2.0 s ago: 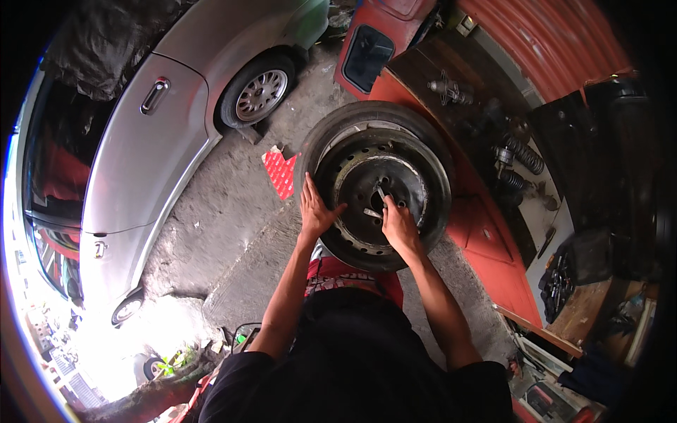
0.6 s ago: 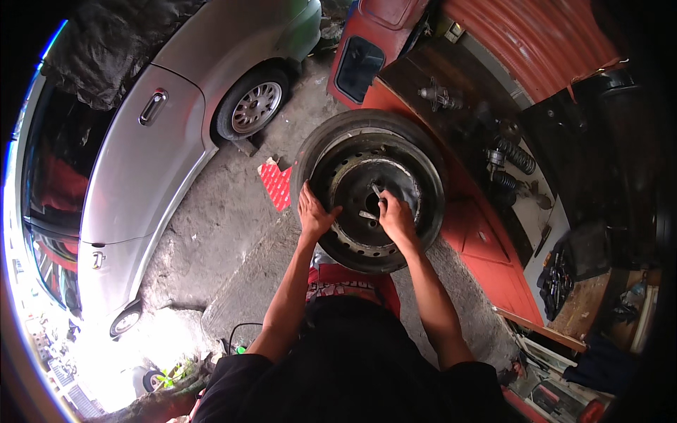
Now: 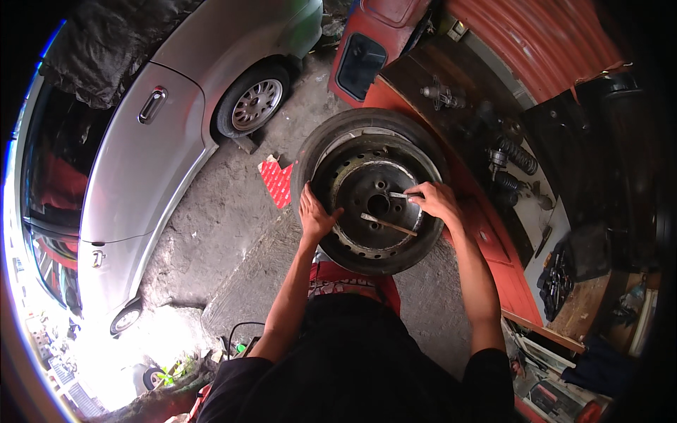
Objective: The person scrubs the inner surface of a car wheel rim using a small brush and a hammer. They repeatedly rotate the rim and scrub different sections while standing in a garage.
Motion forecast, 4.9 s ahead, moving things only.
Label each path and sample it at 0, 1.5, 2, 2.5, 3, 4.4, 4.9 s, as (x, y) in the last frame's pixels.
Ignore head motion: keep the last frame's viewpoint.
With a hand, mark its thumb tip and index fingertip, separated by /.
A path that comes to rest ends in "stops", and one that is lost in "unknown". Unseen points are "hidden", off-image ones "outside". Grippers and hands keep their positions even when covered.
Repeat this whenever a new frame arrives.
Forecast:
flat metal scraper: (404, 196) (396, 199) (401, 206) (404, 202) (386, 192) (389, 196) (395, 192)
right hand: (409, 198)/(406, 191) (404, 208)/(402, 198) (406, 216)/(404, 206) (410, 203)/(406, 193) (397, 196)/(389, 188) (398, 205)/(389, 193) (403, 199)/(395, 188)

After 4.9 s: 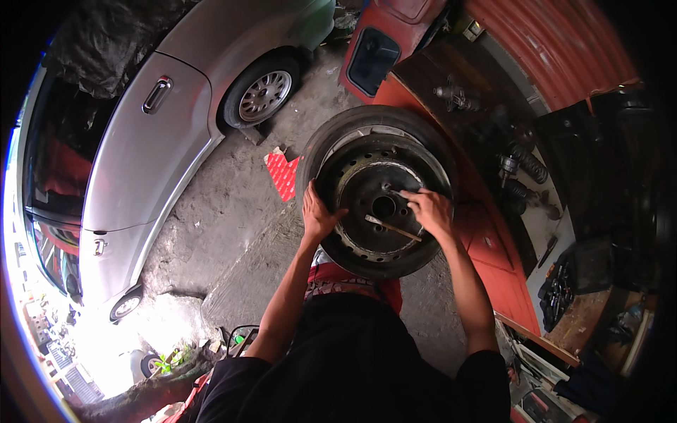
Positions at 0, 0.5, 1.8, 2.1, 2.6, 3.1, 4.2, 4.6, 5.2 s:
flat metal scraper: (402, 195) (397, 192) (392, 192) (393, 191) (396, 183) (393, 195) (387, 186) (377, 188) (366, 195)
right hand: (409, 202)/(403, 191) (409, 204)/(394, 189) (408, 202)/(392, 190) (407, 202)/(391, 188) (410, 198)/(395, 185) (408, 201)/(394, 186) (393, 202)/(388, 180) (378, 204)/(377, 185) (373, 211)/(370, 191)

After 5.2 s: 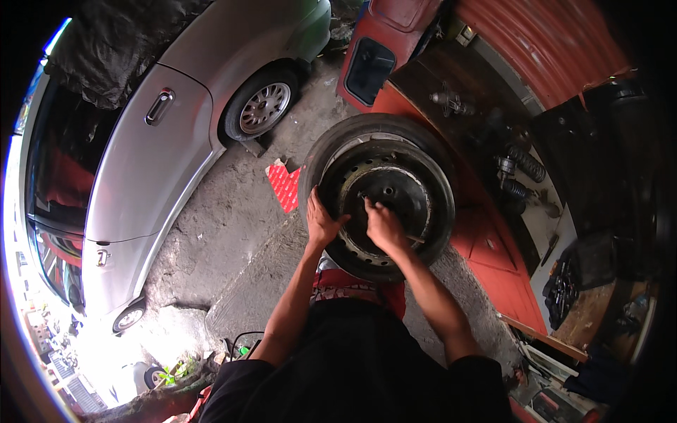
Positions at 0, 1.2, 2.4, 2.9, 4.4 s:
flat metal scraper: (367, 202) (379, 194) (378, 199) (379, 190) (364, 206)

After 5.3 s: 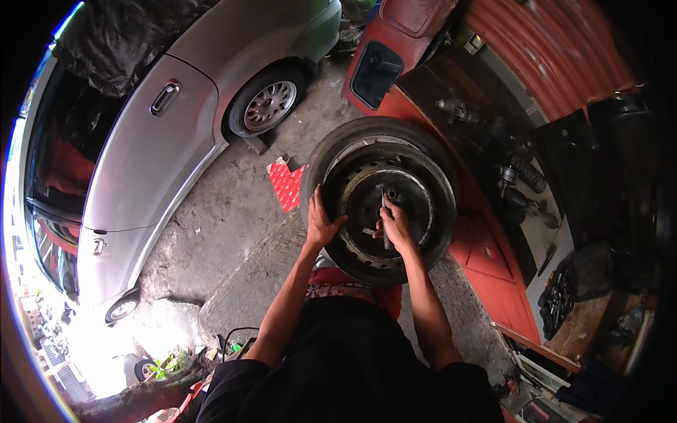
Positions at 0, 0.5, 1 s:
flat metal scraper: (385, 214) (371, 198) (353, 207)
left hand: (347, 219)/(317, 184) (340, 217)/(318, 184) (316, 204)/(316, 185)
right hand: (380, 206)/(382, 192) (364, 209)/(371, 193) (348, 214)/(358, 195)

